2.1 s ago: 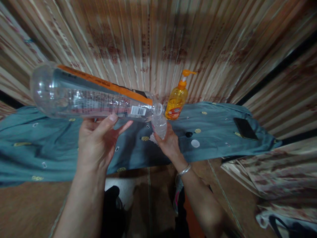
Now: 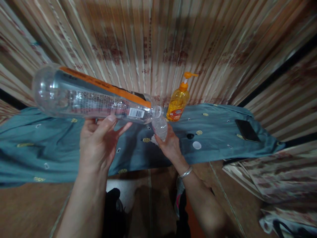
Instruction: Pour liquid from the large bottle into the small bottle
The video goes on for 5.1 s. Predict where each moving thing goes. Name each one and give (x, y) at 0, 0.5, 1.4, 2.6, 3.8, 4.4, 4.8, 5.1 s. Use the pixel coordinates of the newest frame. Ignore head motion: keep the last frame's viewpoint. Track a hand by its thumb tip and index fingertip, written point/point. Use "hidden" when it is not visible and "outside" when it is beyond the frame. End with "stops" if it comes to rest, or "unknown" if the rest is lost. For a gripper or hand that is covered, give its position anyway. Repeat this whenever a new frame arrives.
large clear bottle with orange and grey label: (95, 97) (95, 96) (93, 95) (92, 94) (91, 92) stops

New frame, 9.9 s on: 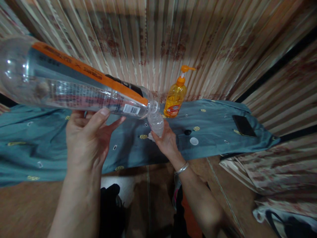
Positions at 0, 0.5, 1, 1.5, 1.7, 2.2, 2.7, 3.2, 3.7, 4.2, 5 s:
left hand: (115, 111)/(98, 108) (115, 111)/(98, 108) (115, 112)/(98, 107) (115, 111)/(96, 103) (115, 111)/(96, 101) (114, 112)/(95, 103) (116, 111)/(96, 102) (115, 112)/(95, 100) (114, 112)/(98, 107) (114, 112)/(98, 111) (117, 112)/(99, 102)

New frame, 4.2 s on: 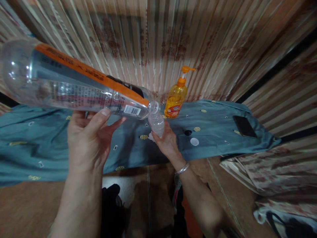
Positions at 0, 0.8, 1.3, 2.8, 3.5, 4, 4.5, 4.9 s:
large clear bottle with orange and grey label: (80, 83) (80, 83) (80, 81) (79, 78) (79, 76) (79, 75) stops
left hand: (115, 113)/(99, 111) (118, 113)/(100, 102) (117, 113)/(99, 103) (118, 112)/(100, 103) (118, 112)/(99, 102) (119, 111)/(101, 107) (119, 112)/(101, 107) (121, 113)/(100, 104)

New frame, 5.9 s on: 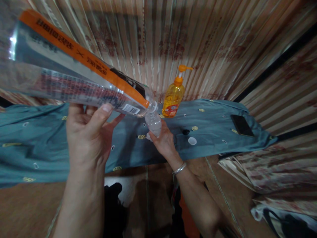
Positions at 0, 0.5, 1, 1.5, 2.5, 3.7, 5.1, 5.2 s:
large clear bottle with orange and grey label: (74, 66) (75, 66) (75, 68) (75, 82) (105, 111) (108, 119) (101, 118) (101, 118)
left hand: (119, 110)/(96, 94) (120, 110)/(97, 96) (119, 109)/(96, 94) (116, 109)/(100, 100) (92, 109)/(104, 107) (100, 127)/(113, 120) (152, 133)/(141, 124) (157, 136)/(143, 122)

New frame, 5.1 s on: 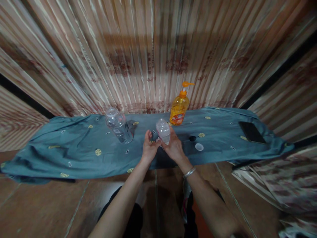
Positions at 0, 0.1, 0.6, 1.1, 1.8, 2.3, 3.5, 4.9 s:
small clear bottle: (164, 132) (164, 132) (163, 130) (159, 130) (157, 130) (158, 131) (161, 133) (161, 134)
black bottle cap: (193, 138) (193, 138) (193, 138) (193, 138) (193, 138) (193, 138) (157, 122) (158, 125)
left hand: (160, 139)/(151, 131) (164, 141)/(153, 130) (170, 139)/(160, 127) (168, 138)/(158, 130) (166, 137)/(155, 129) (166, 138)/(156, 130) (167, 140)/(157, 130) (168, 141)/(158, 130)
right hand: (160, 140)/(167, 126) (162, 140)/(168, 126) (166, 143)/(170, 125) (176, 139)/(175, 128) (171, 139)/(169, 138) (188, 137)/(191, 129) (162, 122)/(155, 122) (158, 129)/(159, 124)

